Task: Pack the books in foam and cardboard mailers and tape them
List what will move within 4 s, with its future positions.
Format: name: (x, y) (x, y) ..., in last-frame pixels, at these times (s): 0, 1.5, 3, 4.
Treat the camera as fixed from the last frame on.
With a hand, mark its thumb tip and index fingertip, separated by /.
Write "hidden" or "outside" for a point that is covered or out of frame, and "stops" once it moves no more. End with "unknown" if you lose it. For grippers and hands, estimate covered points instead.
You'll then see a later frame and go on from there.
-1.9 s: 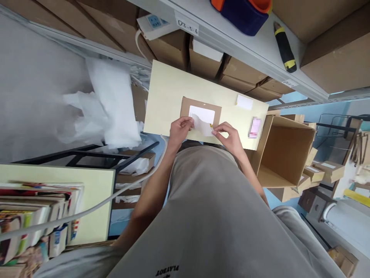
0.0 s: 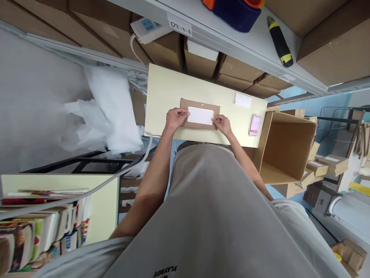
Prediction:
left hand: (189, 113)/(188, 114) (188, 114)/(188, 114) (189, 111)/(186, 111) (198, 121)/(195, 109)
right hand: (210, 117)/(214, 122) (210, 117)/(212, 122) (208, 119)/(205, 115) (200, 130)/(201, 117)

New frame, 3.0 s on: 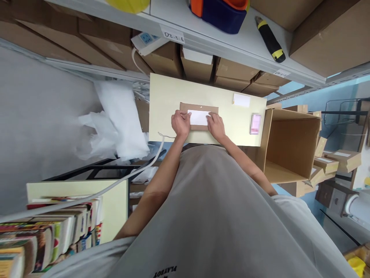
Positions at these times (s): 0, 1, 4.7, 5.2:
small brown cardboard mailer: (199, 117) (199, 117) hidden (247, 137)
left hand: (189, 114)/(186, 114) (198, 123)/(195, 112) (263, 144)/(259, 140) (263, 144)/(261, 142)
right hand: (208, 120)/(205, 117) (200, 132)/(201, 119) unknown

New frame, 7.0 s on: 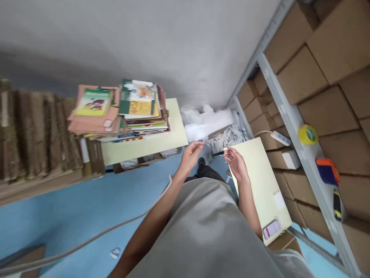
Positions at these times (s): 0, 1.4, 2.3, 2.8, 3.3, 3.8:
green and yellow illustrated book: (138, 99) (114, 97) (199, 145) (266, 186) (278, 185) (291, 186)
left hand: (202, 146)/(203, 145) (125, 126)/(123, 119) (197, 149)/(197, 143) (260, 173)/(261, 162) (270, 182)/(261, 178) (271, 191)/(272, 185)
right hand: (230, 149)/(227, 149) (146, 119)/(154, 120) (205, 163)/(212, 159) (261, 190)/(260, 188) (270, 191)/(266, 188) (275, 182)/(269, 182)

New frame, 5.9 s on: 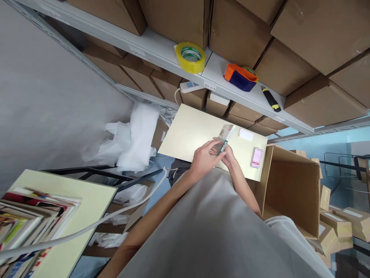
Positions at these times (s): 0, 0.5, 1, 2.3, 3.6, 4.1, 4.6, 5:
green and yellow illustrated book: (224, 139) (208, 137) (202, 139) (206, 147) (212, 137) (199, 140) (201, 139) (208, 139)
left hand: (223, 152)/(221, 141) (206, 139)/(212, 142) unknown
right hand: (219, 138)/(212, 140) (204, 149)/(204, 141) (203, 155)/(201, 146) (216, 149)/(215, 148) (215, 138)/(213, 142) (192, 153)/(193, 150) (200, 146)/(198, 141) (217, 138)/(217, 136)

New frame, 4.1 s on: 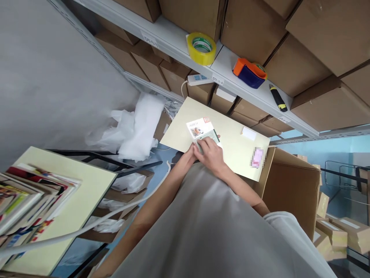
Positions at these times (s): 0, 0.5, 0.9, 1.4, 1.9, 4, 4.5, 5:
green and yellow illustrated book: (203, 132) (205, 131) (212, 133) (213, 133) (210, 132) (194, 122) (192, 115) (192, 115)
right hand: (195, 145)/(195, 142) (202, 139)/(202, 134) (220, 133)/(220, 132) (223, 130)/(221, 137) (217, 139)/(218, 135) (198, 124)/(199, 124) (165, 129)/(166, 130) (129, 143)/(134, 145)

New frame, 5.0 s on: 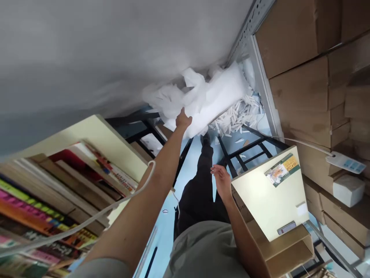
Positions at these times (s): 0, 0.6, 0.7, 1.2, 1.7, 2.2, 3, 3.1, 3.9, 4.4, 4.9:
thin white foam sheet: (194, 101) (214, 134) (235, 163) (282, 228) (279, 217) (277, 215) (270, 210) (268, 207) (270, 204) (272, 204) (271, 200)
left hand: (194, 118)/(189, 108) (210, 146)/(202, 153) (230, 172)/(220, 176) (289, 237)/(287, 218) (278, 208)/(279, 202) (275, 210)/(277, 208) (272, 208)/(270, 197) (271, 204)/(269, 195) (279, 193)/(270, 184) (267, 193)/(262, 193) (271, 186)/(266, 186)
right hand: (214, 168)/(212, 167) (225, 155)/(226, 145) (235, 170)/(234, 149) (295, 232)/(286, 209) (287, 226)/(279, 221) (286, 224)/(279, 219) (263, 213)/(270, 204) (266, 211)/(270, 202) (280, 209)/(279, 205) (282, 210)/(280, 214) (286, 208)/(282, 204)

